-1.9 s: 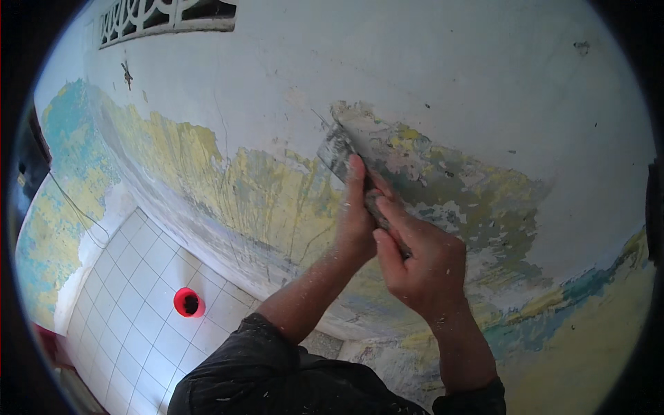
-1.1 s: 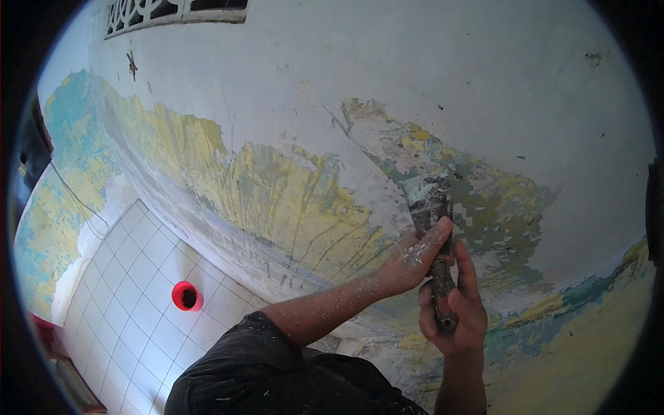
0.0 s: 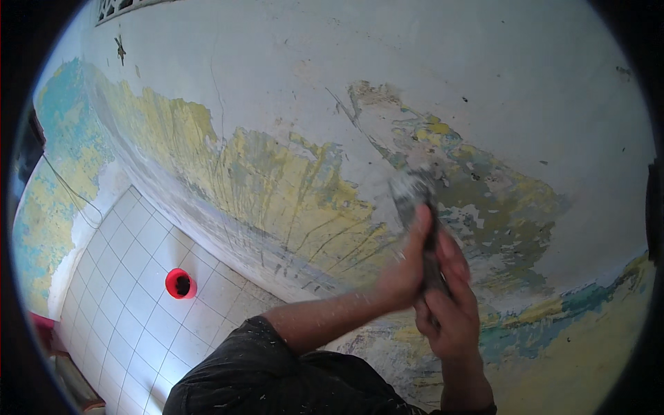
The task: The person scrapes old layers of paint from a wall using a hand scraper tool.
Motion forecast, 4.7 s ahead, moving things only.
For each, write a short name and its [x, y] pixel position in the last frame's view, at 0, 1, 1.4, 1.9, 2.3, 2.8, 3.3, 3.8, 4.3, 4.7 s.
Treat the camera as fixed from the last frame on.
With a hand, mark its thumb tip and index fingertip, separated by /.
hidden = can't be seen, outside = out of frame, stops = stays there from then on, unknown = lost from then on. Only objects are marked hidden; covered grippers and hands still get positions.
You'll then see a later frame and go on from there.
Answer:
metal paint scraper: [425, 230] [410, 208] [388, 181] [500, 191] [524, 278] [525, 273] [529, 265] [486, 292] [490, 281] [480, 292]
left hand: [415, 209]/[441, 254] [412, 194]/[442, 239] [391, 161]/[425, 206] [495, 163]/[505, 190] [526, 212]/[562, 191] [516, 281]/[532, 281] [511, 288]/[517, 283] [469, 308]/[475, 302] [476, 300]/[481, 297] [466, 304]/[470, 300]
right hand: [431, 295]/[428, 257] [431, 277]/[428, 237] [418, 248]/[419, 210] [480, 264]/[494, 217] [522, 312]/[515, 276] [529, 303]/[513, 290] [522, 305]/[507, 305] [484, 321]/[471, 321] [478, 314]/[466, 321] [475, 320]/[463, 320]

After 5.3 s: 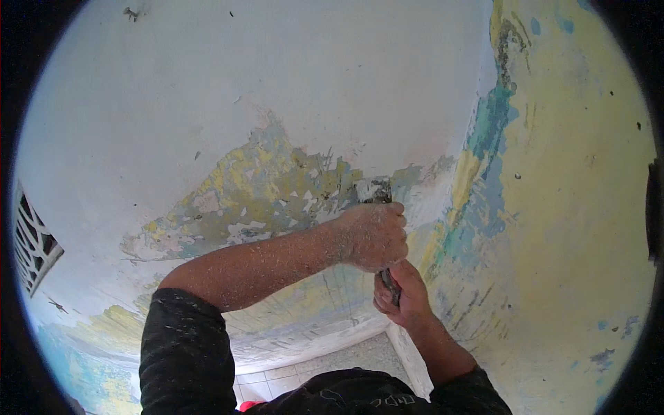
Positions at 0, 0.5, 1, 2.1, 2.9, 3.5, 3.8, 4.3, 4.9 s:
metal paint scraper: [382, 237] [390, 250] [403, 224] [423, 201] [428, 224] [422, 229] [437, 172] [395, 255] [377, 247]
left hand: [383, 259]/[381, 251] [392, 265]/[386, 260] [406, 240]/[398, 237] [414, 224]/[408, 220] [424, 234]/[418, 229] [416, 242]/[410, 237] [427, 201]/[424, 193] [388, 260]/[392, 251] [386, 230]/[400, 251]
right hand: [395, 267]/[383, 274] [401, 273]/[393, 280] [418, 249]/[403, 259] [432, 235]/[421, 247] [443, 242]/[428, 251] [437, 249]/[422, 261] [448, 206]/[436, 221] [406, 286]/[395, 271] [390, 278]/[380, 257]

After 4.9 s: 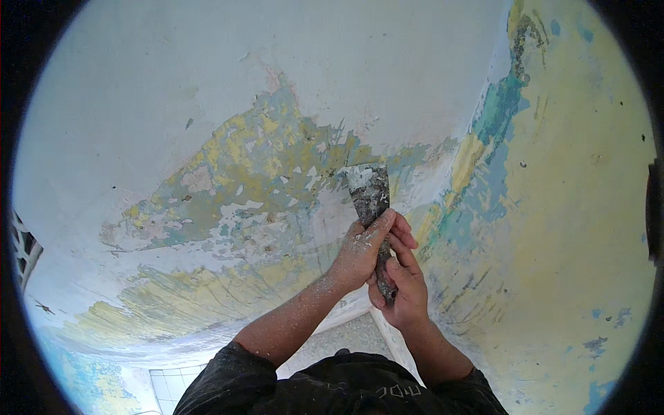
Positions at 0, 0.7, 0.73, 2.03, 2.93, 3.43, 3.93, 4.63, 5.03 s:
metal paint scraper: [377, 226] [378, 225] [379, 234] [370, 186] [362, 190] [362, 223] [368, 170] [364, 166] [361, 169]
left hand: [388, 209]/[400, 231] [399, 226]/[393, 258] [399, 228]/[394, 261] [385, 189]/[389, 227] [372, 174]/[384, 214] [375, 186]/[379, 220] [384, 151]/[388, 188] [379, 150]/[385, 190] [378, 154]/[382, 193]
right hand: [391, 259]/[379, 237] [387, 252]/[380, 255] [388, 257]/[380, 259] [385, 226]/[371, 215] [378, 241]/[365, 224] [379, 241]/[366, 231] [383, 212]/[366, 192] [383, 214]/[368, 186] [383, 216]/[364, 197]

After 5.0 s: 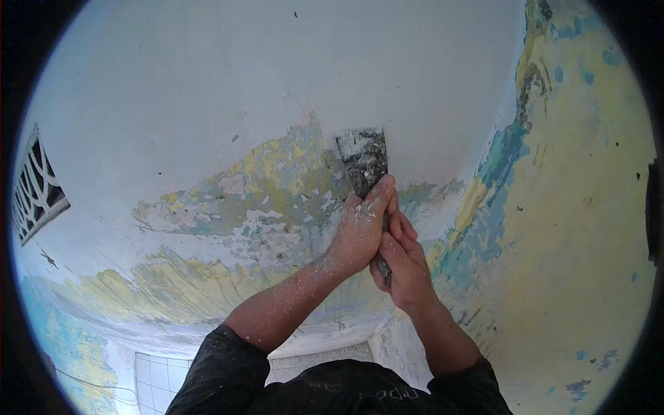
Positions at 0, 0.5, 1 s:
metal paint scraper: [372, 199] [369, 242] [373, 211]
left hand: [387, 188]/[387, 221] [384, 215]/[385, 246] [387, 190]/[387, 221]
right hand: [385, 241]/[373, 224] [382, 261]/[370, 252] [382, 240]/[372, 224]

